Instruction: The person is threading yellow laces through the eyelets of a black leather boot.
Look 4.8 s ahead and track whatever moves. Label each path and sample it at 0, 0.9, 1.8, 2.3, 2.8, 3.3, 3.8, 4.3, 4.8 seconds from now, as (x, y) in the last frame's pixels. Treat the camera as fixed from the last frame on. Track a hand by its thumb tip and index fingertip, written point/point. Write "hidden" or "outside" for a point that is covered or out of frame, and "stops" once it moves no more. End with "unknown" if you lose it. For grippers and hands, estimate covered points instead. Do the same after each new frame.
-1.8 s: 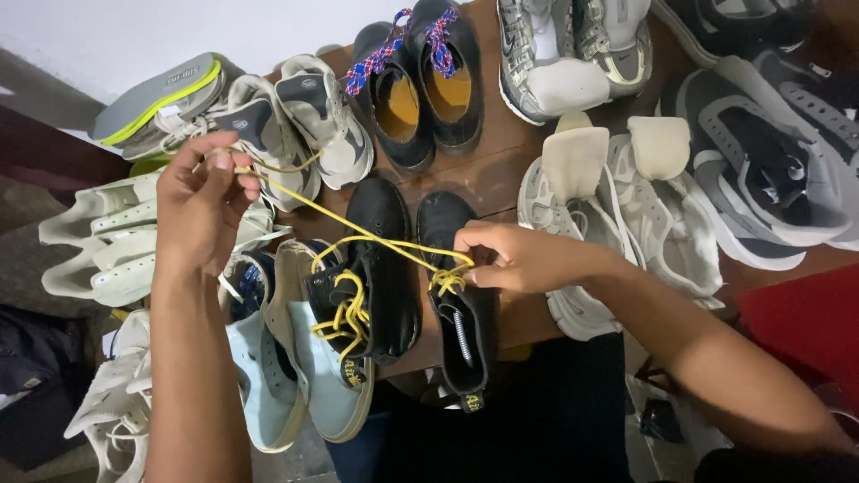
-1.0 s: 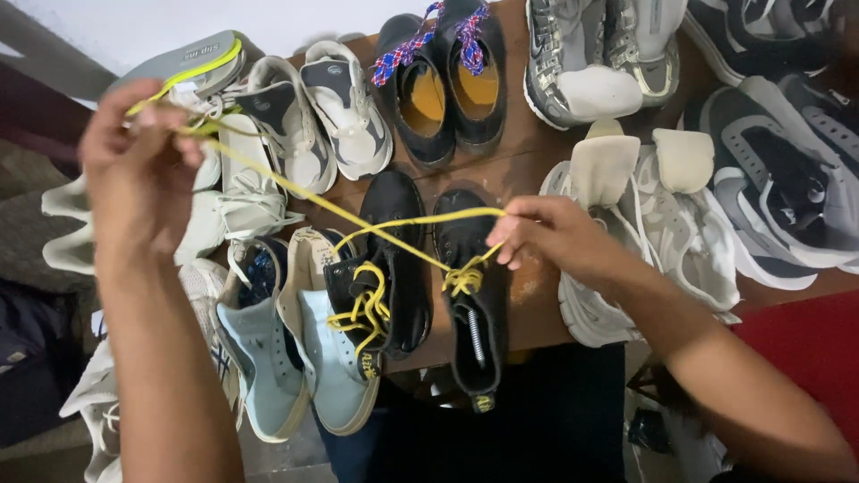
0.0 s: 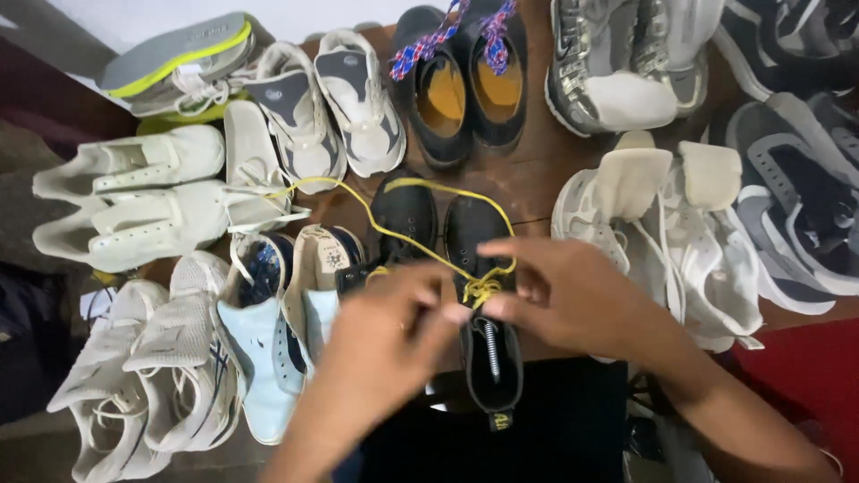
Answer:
black leather boot: (486, 306) (484, 282) (489, 308) (511, 311) (511, 311) (511, 311) (511, 311) (511, 311) (514, 323)
yellow boot lace: (478, 284) (481, 277) (480, 263) (479, 259) (613, 190) (508, 267) (518, 286) (497, 291) (512, 279)
left hand: (440, 300)/(440, 275) (453, 312)/(469, 267) (475, 217)/(526, 191) (395, 234)/(415, 188) (527, 209)/(604, 180) (415, 110)/(400, 154) (462, 130)/(440, 168) (363, 110)/(371, 152) (535, 325)/(506, 273)
right hand: (493, 298)/(483, 256) (522, 306)/(515, 298) (501, 270)/(481, 253) (548, 185)/(546, 221) (780, 163)/(749, 169) (711, 248)/(678, 253) (526, 280)/(552, 155) (618, 222)/(609, 278) (543, 250)/(545, 250)

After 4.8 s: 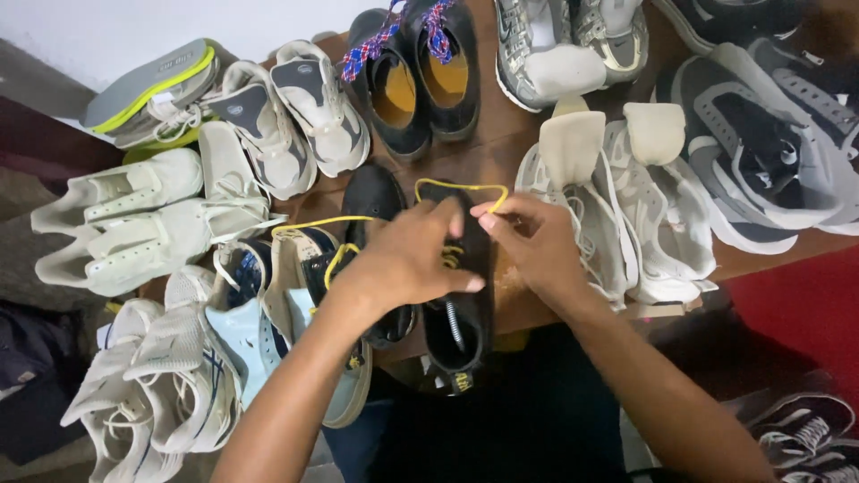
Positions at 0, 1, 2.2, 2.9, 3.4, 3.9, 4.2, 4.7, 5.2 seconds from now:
black leather boot: (456, 288) (440, 288) (453, 292) (455, 292) (451, 296) (454, 304) (448, 297) (440, 304) (439, 294)
yellow boot lace: (454, 250) (422, 258) (451, 265) (453, 269) (450, 273) (446, 266) (434, 278) (427, 272) (439, 269)
left hand: (480, 290)/(451, 246) (426, 297)/(420, 254) (457, 248)/(457, 216) (460, 260)/(461, 194) (454, 259)/(464, 188) (412, 250)/(437, 210) (332, 202)/(344, 114) unknown
right hand: (479, 219)/(483, 220) (463, 245)/(472, 238) (468, 280)/(476, 210) (486, 257)/(490, 218) (475, 254)/(477, 201) (450, 281)/(452, 200) (467, 245)/(455, 208) (439, 250)/(449, 269) (570, 165)/(585, 146)

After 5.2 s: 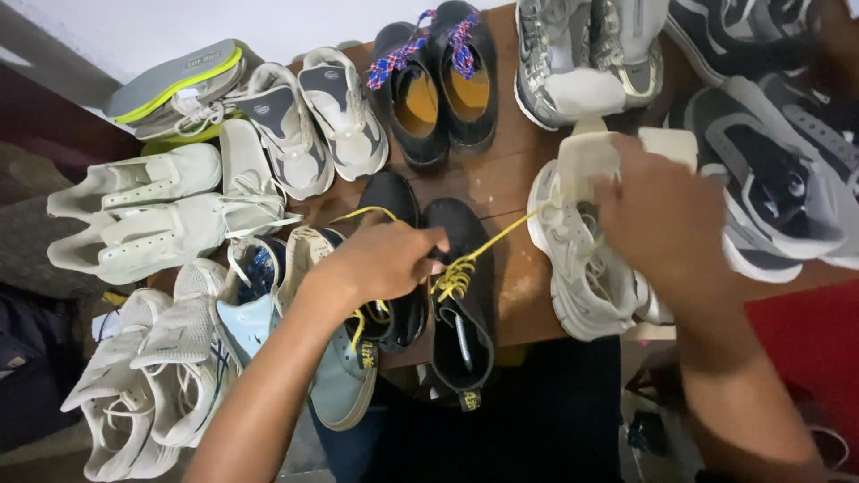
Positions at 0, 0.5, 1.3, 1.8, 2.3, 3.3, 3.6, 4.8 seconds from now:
black leather boot: (460, 295) (452, 290) (434, 281) (448, 287) (447, 287) (444, 289) (439, 291) (451, 297)
yellow boot lace: (459, 271) (451, 265) (434, 280) (449, 277) (451, 279) (443, 278) (435, 279) (455, 284)
left hand: (439, 262)/(439, 258) (430, 202)/(431, 204) (379, 281)/(410, 273) (411, 281)/(426, 280) (389, 288)/(420, 276) (410, 273)/(409, 280) (407, 278)/(410, 290) (425, 285)/(425, 289)
right hand: (596, 177)/(610, 160) (468, 201)/(454, 221) (420, 251)/(458, 265) (450, 272)/(444, 271) (458, 276)/(464, 273) (449, 277)/(442, 274) (441, 271)/(432, 272) (461, 263)/(453, 276)

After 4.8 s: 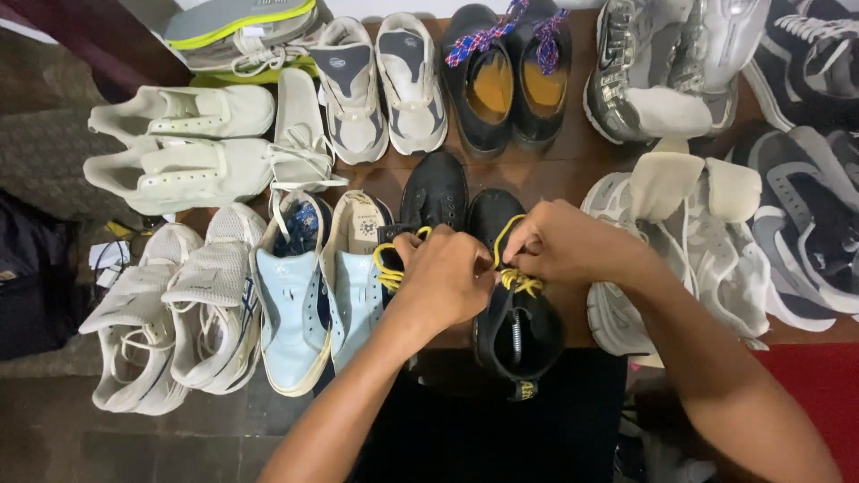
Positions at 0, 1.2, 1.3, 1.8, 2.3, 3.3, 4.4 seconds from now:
left hand: (488, 274)/(484, 278) (476, 266)/(475, 266) (480, 264)/(478, 266) (492, 258)/(481, 271) (496, 252)/(497, 256) (502, 260)/(494, 208) (499, 261)/(497, 212)
right hand: (521, 259)/(510, 270) (502, 262)/(486, 264) (504, 261)/(499, 269) (516, 261)/(503, 275) (516, 259)/(511, 277) (515, 258)/(505, 265) (521, 268)/(550, 282)

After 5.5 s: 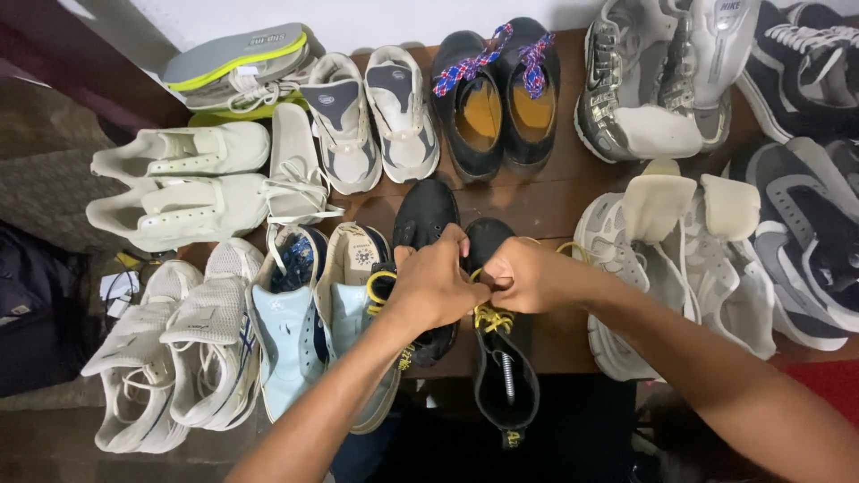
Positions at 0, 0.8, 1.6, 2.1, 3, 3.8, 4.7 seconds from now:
black leather boot: (501, 329) (495, 340) (505, 335) (508, 339) (517, 349) (517, 349) (516, 334)
yellow boot lace: (493, 315) (483, 325) (508, 321) (508, 315) (505, 314) (537, 337) (512, 302)
left hand: (478, 287)/(467, 260) (477, 300)/(466, 268) (488, 301)/(485, 275) (482, 296)/(498, 301) (513, 181)/(537, 185) (597, 261)/(625, 198) (528, 308)/(513, 293)
right hand: (487, 302)/(520, 282) (479, 296)/(502, 299) (819, 102)/(764, 116) (588, 168)/(576, 159) (492, 235)/(486, 257) (647, 193)/(630, 198) (547, 262)/(549, 260)

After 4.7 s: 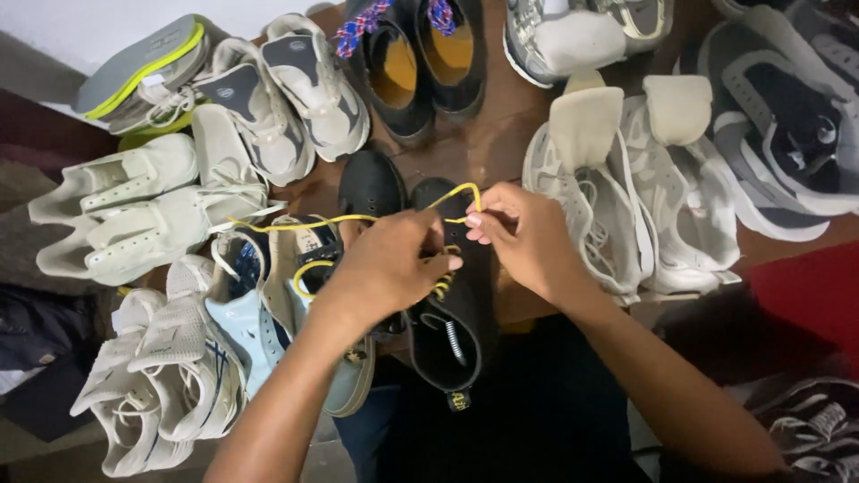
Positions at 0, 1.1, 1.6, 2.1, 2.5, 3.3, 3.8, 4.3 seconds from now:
black leather boot: (450, 295) (455, 289) (451, 293) (449, 291) (450, 290) (450, 290) (450, 289) (470, 275)
yellow boot lace: (446, 262) (443, 263) (443, 263) (443, 279) (439, 266) (398, 264) (410, 273) (443, 258)
left hand: (455, 266)/(439, 253) (431, 243)/(436, 229) (425, 241)/(432, 214) (341, 194)/(290, 199) (426, 190)/(426, 170) (362, 260)/(375, 265) (380, 241)/(389, 230) (376, 256)/(397, 252)
right hand: (473, 212)/(476, 210) (475, 245)/(474, 236) (452, 261)/(456, 230) (474, 258)/(445, 210) (490, 197)/(473, 215) (465, 105)/(494, 149) (386, 245)/(433, 258) (453, 269)/(456, 242)

